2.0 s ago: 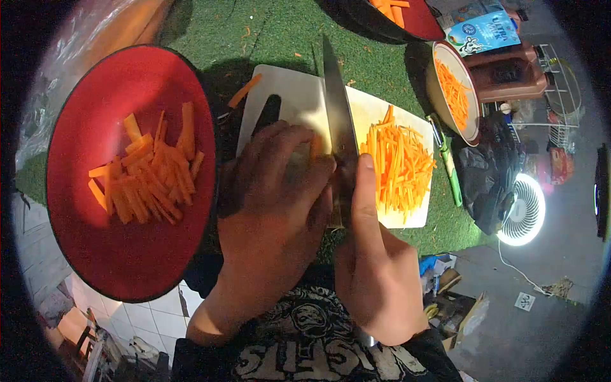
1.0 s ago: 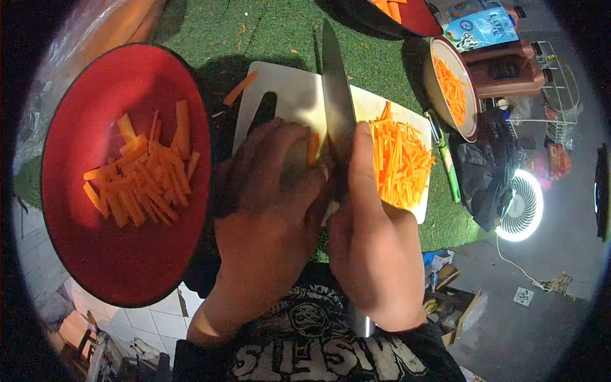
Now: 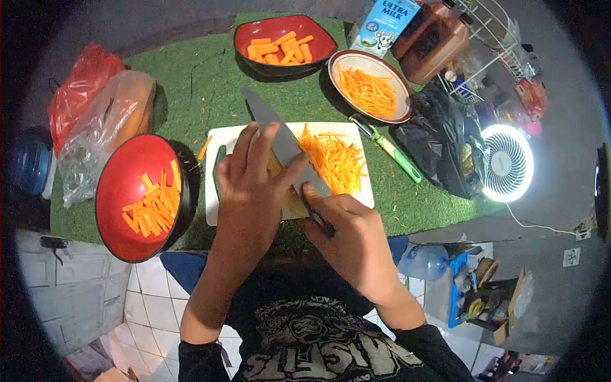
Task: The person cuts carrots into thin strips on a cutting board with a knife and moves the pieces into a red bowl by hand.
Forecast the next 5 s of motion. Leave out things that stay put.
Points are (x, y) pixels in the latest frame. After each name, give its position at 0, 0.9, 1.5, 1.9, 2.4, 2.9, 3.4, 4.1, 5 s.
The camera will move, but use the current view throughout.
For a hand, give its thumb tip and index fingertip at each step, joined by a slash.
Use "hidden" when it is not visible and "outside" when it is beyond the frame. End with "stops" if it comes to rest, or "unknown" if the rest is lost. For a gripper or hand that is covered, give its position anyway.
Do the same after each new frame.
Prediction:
large steel kitchen knife: (301, 172) (302, 177) (274, 170) (268, 167) (259, 157) (263, 161) (267, 155) (249, 150) (290, 192)
left hand: (285, 187)/(296, 157) (245, 185)/(248, 168) (263, 183)/(253, 161) (259, 183)/(252, 160) (258, 181)/(253, 168) (259, 181)/(254, 171) (258, 184)/(253, 172) (258, 184)/(253, 174) (264, 201)/(281, 174)
right hand: (310, 225)/(306, 188) (315, 217)/(315, 162) (295, 213)/(287, 159) (298, 215)/(279, 164) (294, 205)/(269, 162) (293, 194)/(272, 153) (291, 179)/(271, 139) (270, 179)/(250, 137) (296, 243)/(282, 203)

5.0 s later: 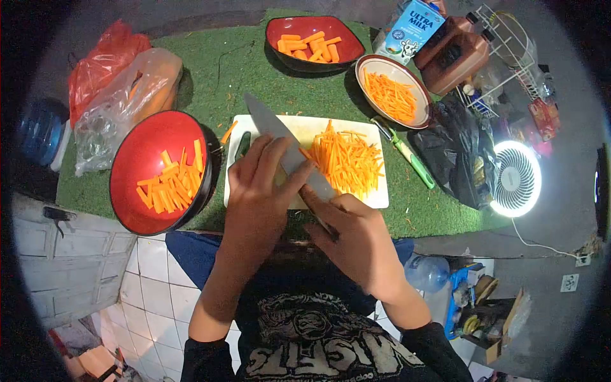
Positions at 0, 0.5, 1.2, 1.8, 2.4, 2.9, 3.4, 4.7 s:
large steel kitchen knife: (313, 181) (331, 165) (374, 174) (369, 183) (316, 205) (355, 184) (310, 173) (288, 140)
long carrot slice: (228, 132) (228, 132) (231, 123) (233, 115) (261, 166) (271, 163) (280, 159) (283, 157)
left hand: (285, 189)/(305, 164) (263, 176)/(271, 130) (231, 116)/(224, 101) (233, 126)/(226, 118) (267, 176)/(260, 160) (273, 167)/(268, 151) (278, 178)/(275, 161) (279, 176)/(276, 160)
right hand: (313, 232)/(304, 191) (340, 201)/(341, 158) (388, 202)/(386, 162) (386, 214)/(386, 173) (338, 241)/(324, 191) (371, 216)/(369, 173) (328, 213)/(320, 162) (306, 177)/(293, 124)

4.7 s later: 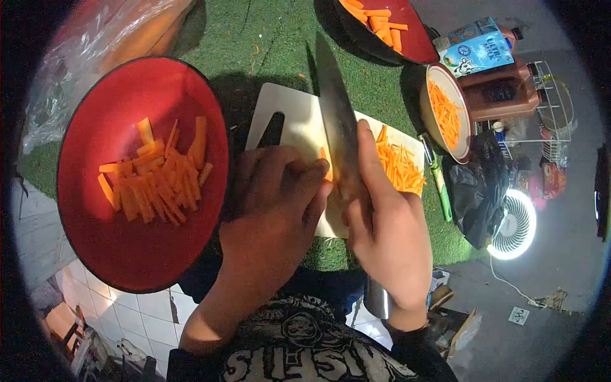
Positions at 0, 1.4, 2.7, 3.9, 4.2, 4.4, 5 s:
large steel kitchen knife: (345, 148) (340, 164) (354, 166) (366, 174) (371, 199) (357, 201) (360, 210)
left hand: (316, 191)/(320, 170) (318, 192)/(322, 168) (316, 191)/(319, 173) (318, 191)/(319, 174) (323, 207)/(335, 179) (325, 212)/(357, 179) (336, 209)/(366, 182)
right hand: (356, 204)/(360, 128) (353, 225)/(355, 150) (361, 205)/(371, 139) (366, 198)/(389, 137) (366, 241)/(383, 185) (349, 256)/(357, 215) (345, 261)/(345, 228)

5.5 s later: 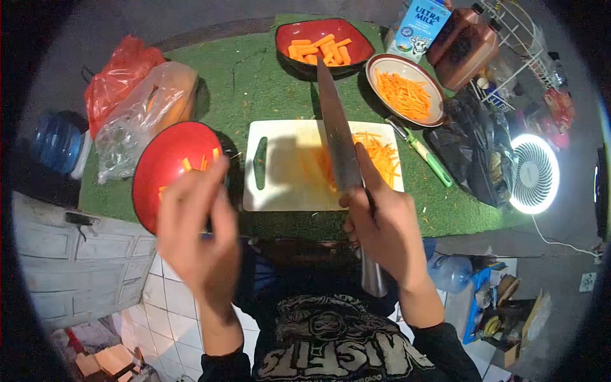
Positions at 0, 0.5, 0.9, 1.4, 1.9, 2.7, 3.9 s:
large steel kitchen knife: (346, 167) (351, 189) (362, 188) (362, 188) (363, 189) (390, 190) (406, 198)
handful of carrot sticks: hidden hidden hidden (173, 168) (183, 180) (246, 119) (265, 129)
left hand: (216, 192)/(218, 164) (185, 202)/(190, 177) (178, 187)/(184, 174) (168, 183)/(177, 166) (177, 192)/(184, 180) (249, 128)/(252, 119) (272, 121)/(274, 124)
right hand: (352, 201)/(349, 159) (369, 216)/(360, 171) (380, 213)/(374, 172) (378, 215)/(375, 172) (375, 216)/(372, 172) (405, 216)/(405, 173) (416, 222)/(420, 179)

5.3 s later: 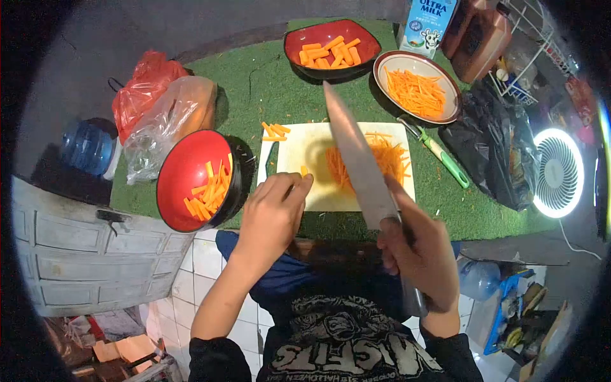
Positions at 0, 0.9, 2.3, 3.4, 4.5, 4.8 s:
large steel kitchen knife: (373, 194) (322, 175) (308, 160) (314, 158) (311, 151) (339, 153)
left hand: (301, 198)/(310, 180) (311, 187)/(304, 169) (310, 187)/(305, 168) (308, 184)/(302, 168) (308, 181)/(307, 169) (315, 181)/(312, 163)
right hand: (390, 224)/(385, 180) (335, 211)/(329, 155) (330, 202)/(310, 146) (331, 191)/(315, 136) (326, 184)/(313, 133) (346, 182)/(346, 131)

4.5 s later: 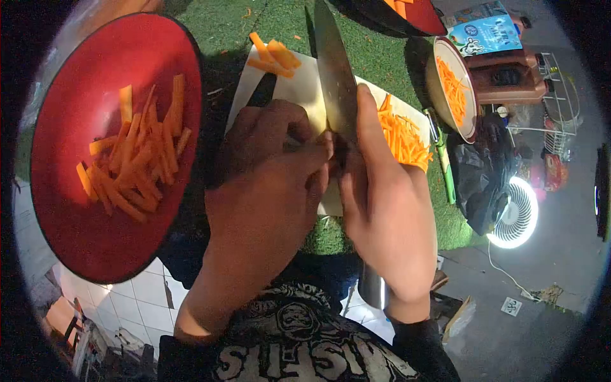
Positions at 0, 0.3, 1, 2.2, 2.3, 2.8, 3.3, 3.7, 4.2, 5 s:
large steel kitchen knife: (344, 119) (399, 147) (400, 185) (430, 192) (428, 193) (421, 193) (410, 191) (366, 159) (387, 160) (419, 185)
left hand: (318, 163)/(324, 144) (333, 168)/(339, 139) (357, 186)/(399, 155) (303, 92)/(304, 75) (306, 89)/(308, 69) (319, 89)/(336, 56) (327, 171)/(347, 135) (322, 174)/(328, 133) (322, 168)/(327, 141) (314, 152)/(327, 126)
right hand: (352, 180)/(363, 93) (396, 195)/(421, 122) (379, 253)/(391, 209) (429, 229)/(448, 176) (427, 229)/(447, 176) (422, 229)/(439, 176) (407, 233)/(436, 174) (368, 227)/(388, 147) (388, 220)/(414, 144) (414, 232)/(441, 162)

